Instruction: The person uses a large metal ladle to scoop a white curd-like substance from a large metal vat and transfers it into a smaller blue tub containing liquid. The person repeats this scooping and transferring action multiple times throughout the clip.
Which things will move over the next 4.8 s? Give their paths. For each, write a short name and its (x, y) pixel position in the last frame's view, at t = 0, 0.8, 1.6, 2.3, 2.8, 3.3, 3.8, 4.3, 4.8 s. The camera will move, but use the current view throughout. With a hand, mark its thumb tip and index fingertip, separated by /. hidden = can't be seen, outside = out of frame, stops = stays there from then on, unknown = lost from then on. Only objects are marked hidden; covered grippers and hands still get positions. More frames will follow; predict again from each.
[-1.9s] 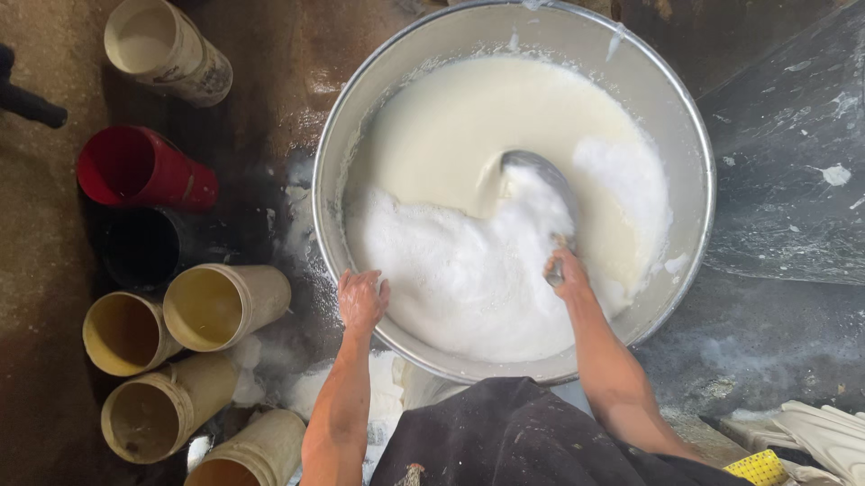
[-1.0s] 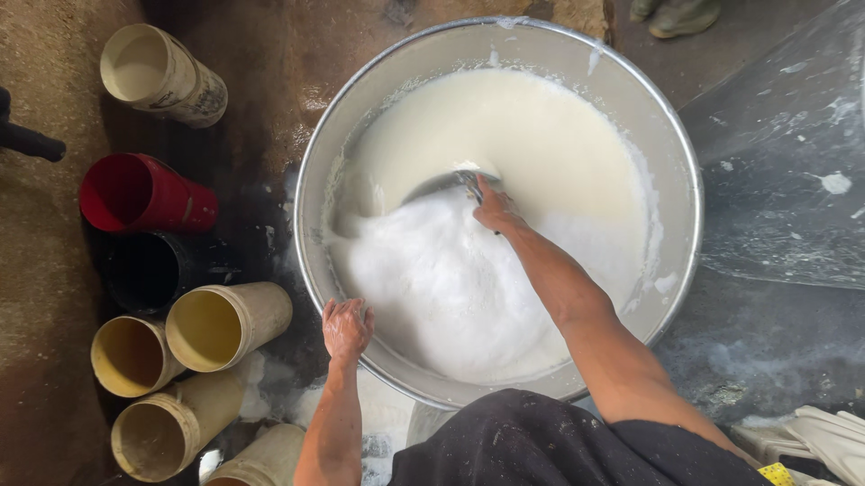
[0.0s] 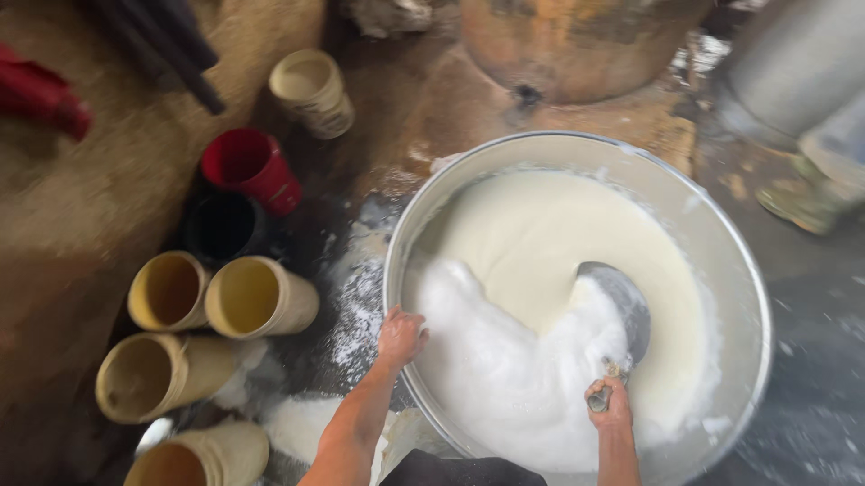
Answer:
large metal ladle: (612, 317) (505, 250) (627, 354) (779, 485) outside outside outside outside outside
left hand: (427, 330)/(422, 322) (425, 336)/(421, 329) (456, 328)/(454, 320) (531, 351)/(530, 340) outside outside outside outside (553, 440)/(561, 410)
right hand: (603, 369)/(605, 375) (535, 277)/(546, 246) (634, 398)/(667, 371) outside outside outside outside outside outside

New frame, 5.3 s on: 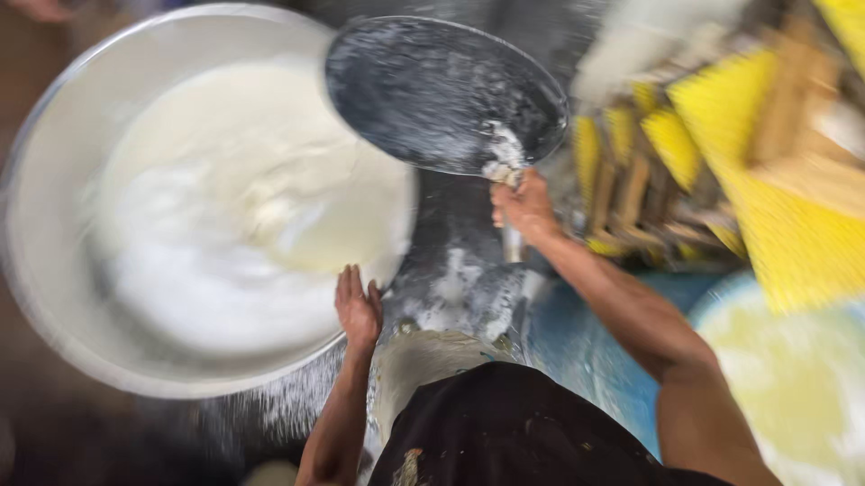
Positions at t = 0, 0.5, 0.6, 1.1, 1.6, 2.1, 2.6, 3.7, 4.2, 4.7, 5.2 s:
large metal ladle: (449, 101) outside outside (832, 380) (836, 362) (565, 279) (397, 198) outside (826, 365) (732, 329) (486, 275)
left hand: (377, 280)/(358, 263) (740, 340)/(759, 315) (760, 365)/(779, 344) (761, 371)/(773, 349) (720, 334)/(728, 297) (403, 330)/(381, 304) (364, 339)/(334, 321) (765, 356)/(780, 334) (751, 344)/(769, 319) (538, 294)/(525, 256) (305, 380)/(278, 364)
right hand: (500, 188)/(501, 189) (845, 352)/(844, 355) outside (758, 422)/(750, 420) (801, 453)/(782, 457) (600, 372)/(604, 386) (447, 267)/(452, 273) outside (768, 425)/(756, 426) (708, 422)/(710, 435) (522, 357)/(530, 370)

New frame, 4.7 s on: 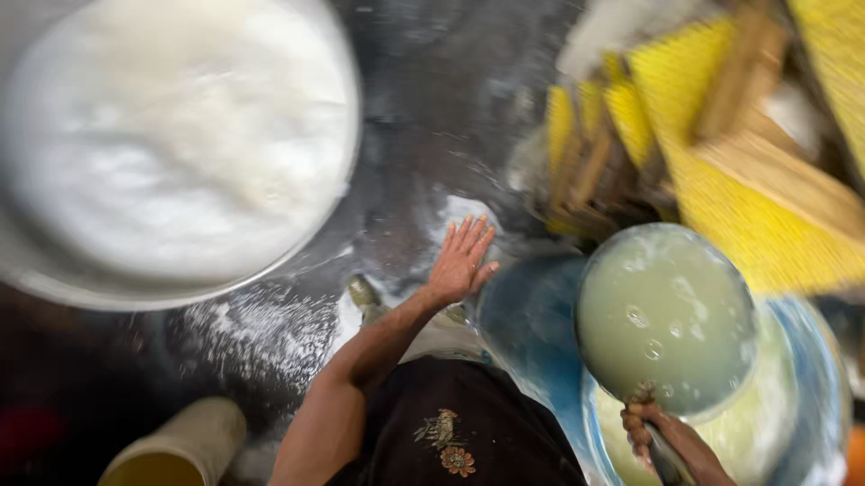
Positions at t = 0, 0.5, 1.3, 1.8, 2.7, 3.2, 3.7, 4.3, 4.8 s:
large metal ladle: (665, 324) (451, 243) (228, 56) (143, 146) (201, 167) (283, 116) (156, 137) (143, 190) (236, 141)
left hand: (495, 266)/(489, 229) (261, 317)/(237, 298) (217, 308)/(198, 311) (226, 310)/(206, 320) (216, 316)/(204, 324) (212, 314)/(201, 320) (203, 306)/(191, 314) (208, 309)/(196, 319) (210, 317)/(200, 322)
right hand: (633, 406)/(632, 419) (473, 325)/(477, 337) (283, 92)/(280, 58) (178, 146)/(180, 136) (258, 170)/(224, 128) (336, 146)/(337, 129) (211, 155)/(214, 150) (191, 193)/(160, 159) (290, 154)/(264, 108)

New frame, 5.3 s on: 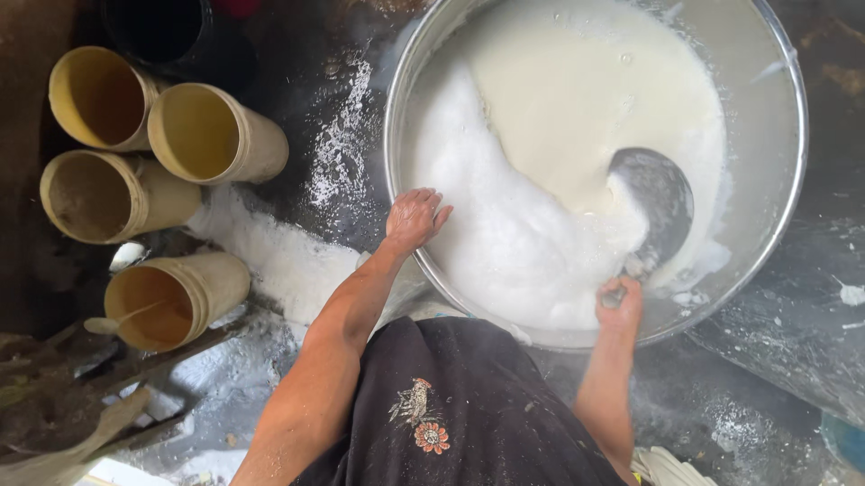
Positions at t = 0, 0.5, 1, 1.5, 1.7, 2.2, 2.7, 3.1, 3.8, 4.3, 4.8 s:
large metal ladle: (649, 209) (585, 87) (537, 128) (627, 215) (651, 256) (608, 163) (539, 72) (563, 137) (647, 249) (612, 145) (561, 86)
left hand: (449, 210)/(439, 199) (453, 222)/(444, 207) (450, 228)/(439, 214) (453, 220)/(444, 211) (454, 220)/(446, 211) (449, 217)/(441, 207) (442, 221)/(432, 212) (445, 219)/(436, 209) (456, 219)/(448, 208) (455, 221)/(447, 208) (447, 227)/(438, 214)
right hand: (623, 271)/(627, 275) (590, 146)/(592, 149) (543, 172)/(573, 138) (624, 270)/(669, 248) (636, 315)/(680, 303) (592, 218)/(593, 222) (553, 126)/(580, 97) (571, 186)/(598, 146) (634, 310)/(665, 296) (592, 202)/(593, 202) (566, 134)/(594, 103)

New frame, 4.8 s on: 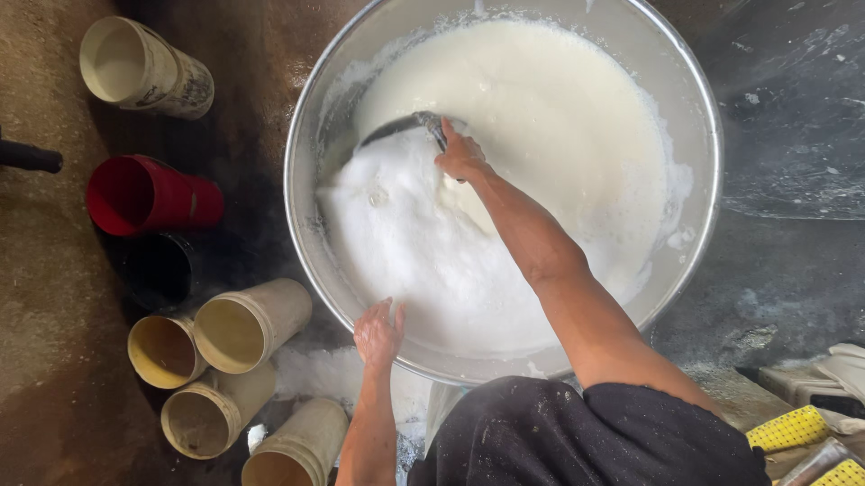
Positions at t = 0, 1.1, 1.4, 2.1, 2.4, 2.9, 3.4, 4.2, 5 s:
large metal ladle: (408, 130) (569, 207) (501, 156) (405, 162) (469, 180) (588, 216) (504, 138) (433, 172) (597, 264)
left hand: (401, 307)/(388, 300) (400, 306)/(390, 299) (394, 309)/(383, 302) (395, 309)/(382, 303) (397, 309)/(387, 303) (396, 308)/(388, 302) (394, 307)/(383, 301) (401, 305)/(389, 299) (439, 294)/(429, 281)
right hand: (442, 161)/(448, 118) (588, 268)/(603, 244) (525, 210)/(528, 212) (446, 184)/(443, 138) (514, 209)/(517, 162) (611, 268)/(641, 231) (523, 197)/(525, 197) (466, 192)/(471, 151) (625, 343)/(666, 296)

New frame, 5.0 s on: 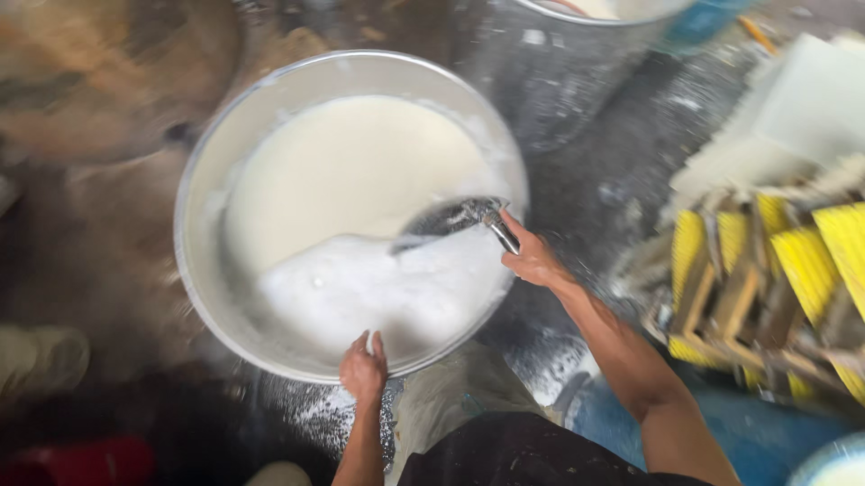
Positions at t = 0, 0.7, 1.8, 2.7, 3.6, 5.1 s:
large metal ladle: (453, 223) outside outside (629, 347) outside (856, 480)
left hand: (375, 333)/(363, 331) (757, 377)/(772, 360) outside (476, 354)/(462, 330) (770, 387)/(781, 364) (660, 385)/(664, 350)
right hand: (510, 259)/(508, 212) outside outside (652, 445)/(651, 459) outside outside

